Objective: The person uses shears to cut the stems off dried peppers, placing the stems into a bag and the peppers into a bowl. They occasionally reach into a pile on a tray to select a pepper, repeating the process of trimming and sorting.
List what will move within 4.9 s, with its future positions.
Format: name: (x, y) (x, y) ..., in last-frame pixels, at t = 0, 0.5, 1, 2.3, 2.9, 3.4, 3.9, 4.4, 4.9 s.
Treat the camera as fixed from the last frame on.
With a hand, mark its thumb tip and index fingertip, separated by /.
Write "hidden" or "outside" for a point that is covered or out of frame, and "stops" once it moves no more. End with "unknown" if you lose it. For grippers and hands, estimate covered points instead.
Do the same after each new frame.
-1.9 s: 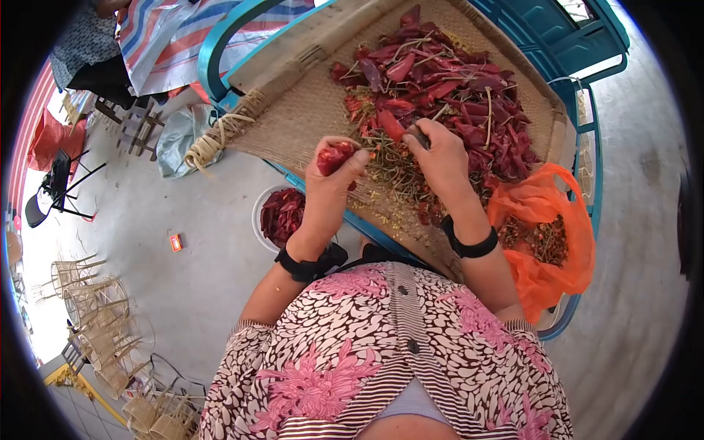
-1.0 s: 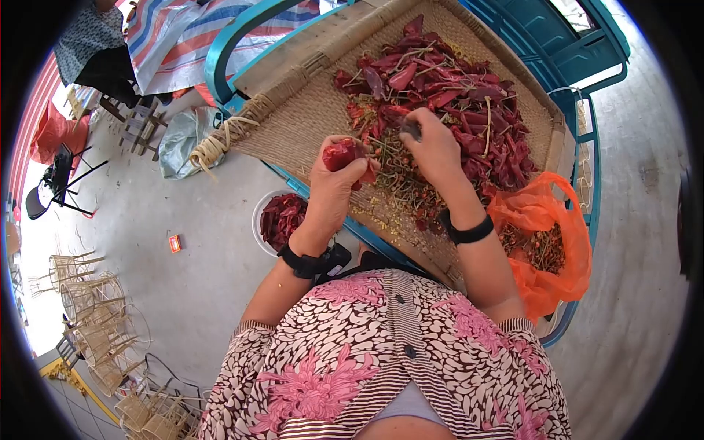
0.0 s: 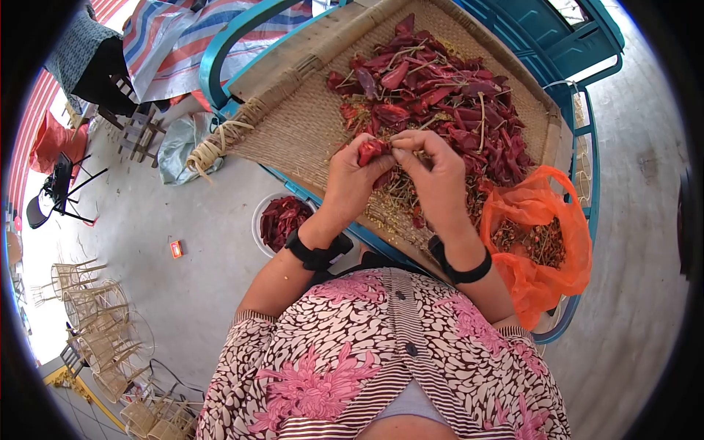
small shears with blue handle: (424, 157) (425, 157) (436, 147) (421, 166) (438, 176) (428, 175) (417, 168) (416, 172) (410, 185)
handful of dried red peppers: (371, 151) (397, 197) (372, 179) (357, 152) (367, 171) (361, 170) (361, 173) (367, 178) (377, 191)
dried red pepper: hidden hidden hidden (390, 145) (399, 159) (390, 157) (386, 158) (389, 163) (396, 184)
left hand: (393, 158)/(386, 156) (413, 215)/(416, 205) (402, 205)/(394, 188) (388, 153)/(376, 148) (404, 176)/(389, 159) (391, 176)/(381, 149) (379, 170)/(369, 149) (376, 176)/(378, 154) (384, 188)/(390, 172)
right hand: (398, 156)/(400, 143) (410, 140)/(406, 151) (431, 148)/(440, 142) (407, 157)/(406, 147) (410, 177)/(413, 155) (424, 188)/(433, 160) (421, 183)/(431, 171) (420, 185)/(431, 174) (414, 198)/(421, 185)

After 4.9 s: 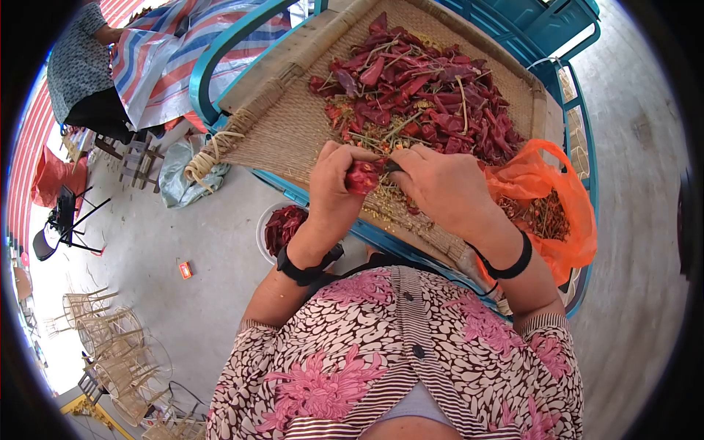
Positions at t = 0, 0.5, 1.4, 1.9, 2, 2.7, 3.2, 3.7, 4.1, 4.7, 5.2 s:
small shears with blue handle: (393, 166) (404, 171) (396, 184) (412, 204) (413, 208) (393, 194) (405, 192) (428, 166) (427, 174) (439, 121) (392, 175)
handful of dried red peppers: (362, 176) (354, 171) (349, 176) (346, 183) (347, 185) (342, 177) (347, 170) (359, 159) (397, 156) (383, 156) (348, 135)
dried red pepper: (380, 167) (377, 166) (376, 191) (380, 200) (382, 203) (376, 192) (382, 180) hidden hidden hidden hidden
left hand: (369, 174)/(372, 156) (381, 177)/(369, 162) (377, 203)/(373, 183) (374, 215)/(377, 194) (374, 218)/(378, 197) (371, 199)/(369, 182) (380, 186)/(376, 171) (384, 165)/(375, 155) (416, 169)/(403, 158) (404, 164)/(393, 152) (371, 134)/(372, 131)
right hand: (398, 178)/(403, 165) (401, 184)/(408, 170) (396, 198)/(393, 185) (405, 192)/(389, 206) (405, 197)/(390, 212) (394, 191)/(385, 197) (409, 173)/(396, 183) (421, 169)/(426, 152) (423, 181)/(435, 169) (437, 126)/(440, 112) (398, 176)/(379, 159)

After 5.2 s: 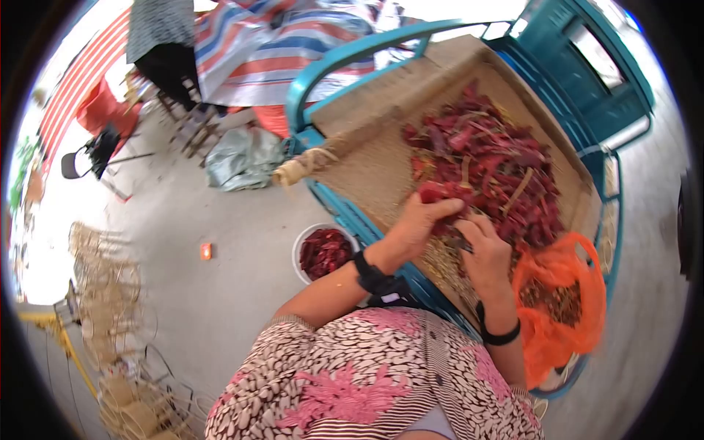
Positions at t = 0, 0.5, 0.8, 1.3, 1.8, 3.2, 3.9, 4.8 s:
small shears with blue handle: (464, 240) (486, 228) (475, 245) (527, 265) (525, 268) (515, 244) (531, 243) (502, 299)
handful of dried red peppers: (440, 195) (442, 214) (450, 222) (490, 260) (480, 261) (465, 239) (468, 236) (457, 232)
dried red pepper: hidden hidden hidden hidden hidden (510, 233) (512, 230) (484, 235)
left hand: (459, 201)/(460, 198) (462, 232)/(457, 209) (466, 238)/(462, 233) (501, 278)/(499, 266) (493, 265)/(489, 266) (485, 255)/(479, 246) (488, 249)/(480, 241) (482, 247)/(479, 219)
right hand: (468, 241)/(459, 224) (468, 220)/(473, 211) (474, 233)/(479, 231) (517, 260)/(512, 262) (510, 270)/(507, 267) (513, 249)/(523, 247) (522, 237)/(526, 228) (497, 297)/(483, 295)

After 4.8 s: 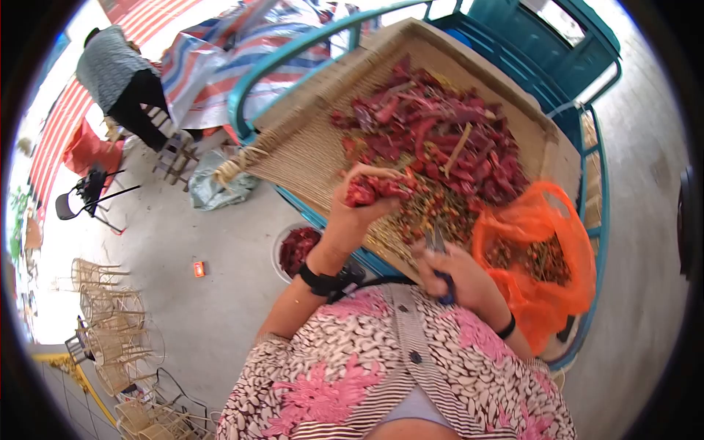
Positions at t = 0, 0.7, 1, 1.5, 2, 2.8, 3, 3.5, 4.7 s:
small shears with blue handle: (439, 255) (414, 190) (408, 187) (402, 189) (419, 225) (418, 221) (429, 227) (420, 226) (431, 259)
handful of dried red peppers: (364, 190) (333, 180) (340, 183) (353, 188) (356, 196) (366, 209) (361, 208) (363, 211) (385, 224)
dried red pepper: (395, 188) (374, 178) (379, 183) (381, 185) (388, 194) (397, 216) (383, 223) (390, 224) hidden
left hand: (395, 201)/(386, 174) (367, 188)/(359, 170) (372, 190)/(368, 173) (380, 191)/(377, 178) (387, 199)/(382, 188) (392, 218)/(387, 206) (384, 214)/(381, 202) (391, 222)/(385, 207) (404, 236)/(401, 229)
right hand: (430, 253)/(418, 254) (414, 202)/(418, 179) (411, 201)/(416, 182) (407, 201)/(413, 191) (407, 203)/(401, 216) (410, 226)/(409, 226) (419, 236)/(425, 226) (418, 235)/(428, 227) (424, 234)/(418, 250)

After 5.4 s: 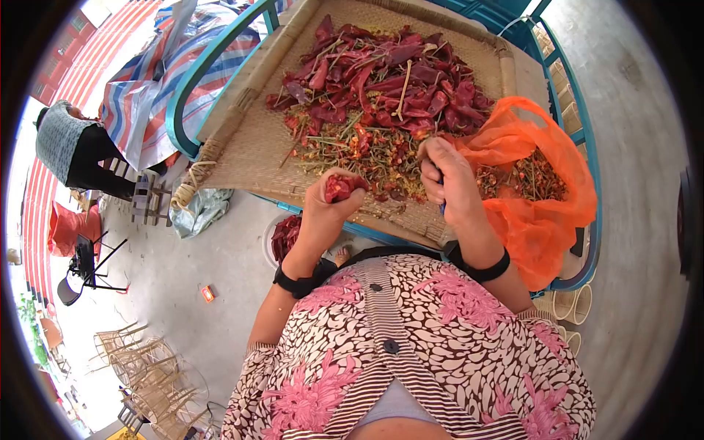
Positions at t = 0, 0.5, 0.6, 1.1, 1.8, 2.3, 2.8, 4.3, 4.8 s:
small shears with blue handle: (438, 179) (435, 152) (436, 154) (442, 137) (455, 120) (432, 142) (411, 146) (439, 122) (414, 167)
handful of dried red peppers: (342, 187) (324, 162) (341, 164) (371, 166) (381, 149) (363, 145) (347, 159) (348, 154) (336, 158)
dried red pepper: hidden hidden hidden hidden (422, 120) (387, 137) (371, 157) hidden hidden
dried red pepper: hidden hidden hidden hidden hidden hidden hidden (406, 112) (360, 148)
left hand: (365, 193)/(356, 176) (348, 167)/(342, 161) (364, 172)/(357, 162) (389, 178)/(382, 162) (397, 158)/(390, 136) (396, 152)/(380, 130) (380, 171)/(371, 156) (375, 156)/(364, 142) (368, 162)/(351, 141)
right hand: (433, 140)/(424, 155) (431, 160)/(442, 146) (432, 163)/(444, 154) (440, 148)/(448, 134) (447, 132)/(454, 115) (405, 143)/(409, 131) (389, 143)/(391, 145) (421, 120)/(429, 108) (377, 174)/(383, 156)

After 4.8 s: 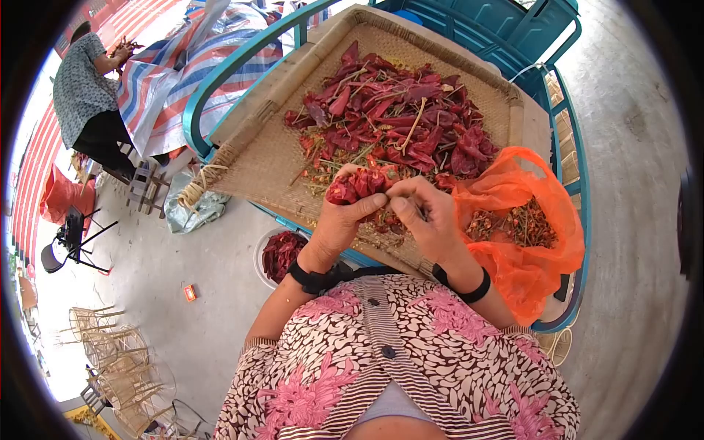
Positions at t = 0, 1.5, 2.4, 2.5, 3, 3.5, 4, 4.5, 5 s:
small shears with blue handle: (421, 207) (394, 187) (395, 186) (395, 189) (388, 193) (383, 199) (395, 222) (393, 216) (428, 203)
handful of dried red peppers: (352, 188) (339, 188) (337, 180) (335, 178) (335, 186) (333, 195) (341, 199) (352, 204) (352, 207)
dried red pepper: (375, 183) (368, 185) (367, 194) (367, 194) (364, 198) (360, 222) (358, 226) (366, 231) (362, 232)
left hand: (381, 197)/(367, 174) (368, 194)/(352, 175) (365, 184)/(350, 162) (362, 183)/(348, 162) (360, 193)/(351, 173) (361, 201)/(351, 185) (368, 212)/(361, 196) (375, 218)/(369, 204) (370, 216)/(372, 208)
right hand: (388, 209)/(395, 192) (391, 196)/(403, 190) (384, 193)/(392, 180) (385, 198)/(394, 186) (379, 202)/(388, 188) (375, 206)/(384, 201) (392, 206)/(387, 226) (386, 217)/(386, 220) (433, 176)/(421, 190)

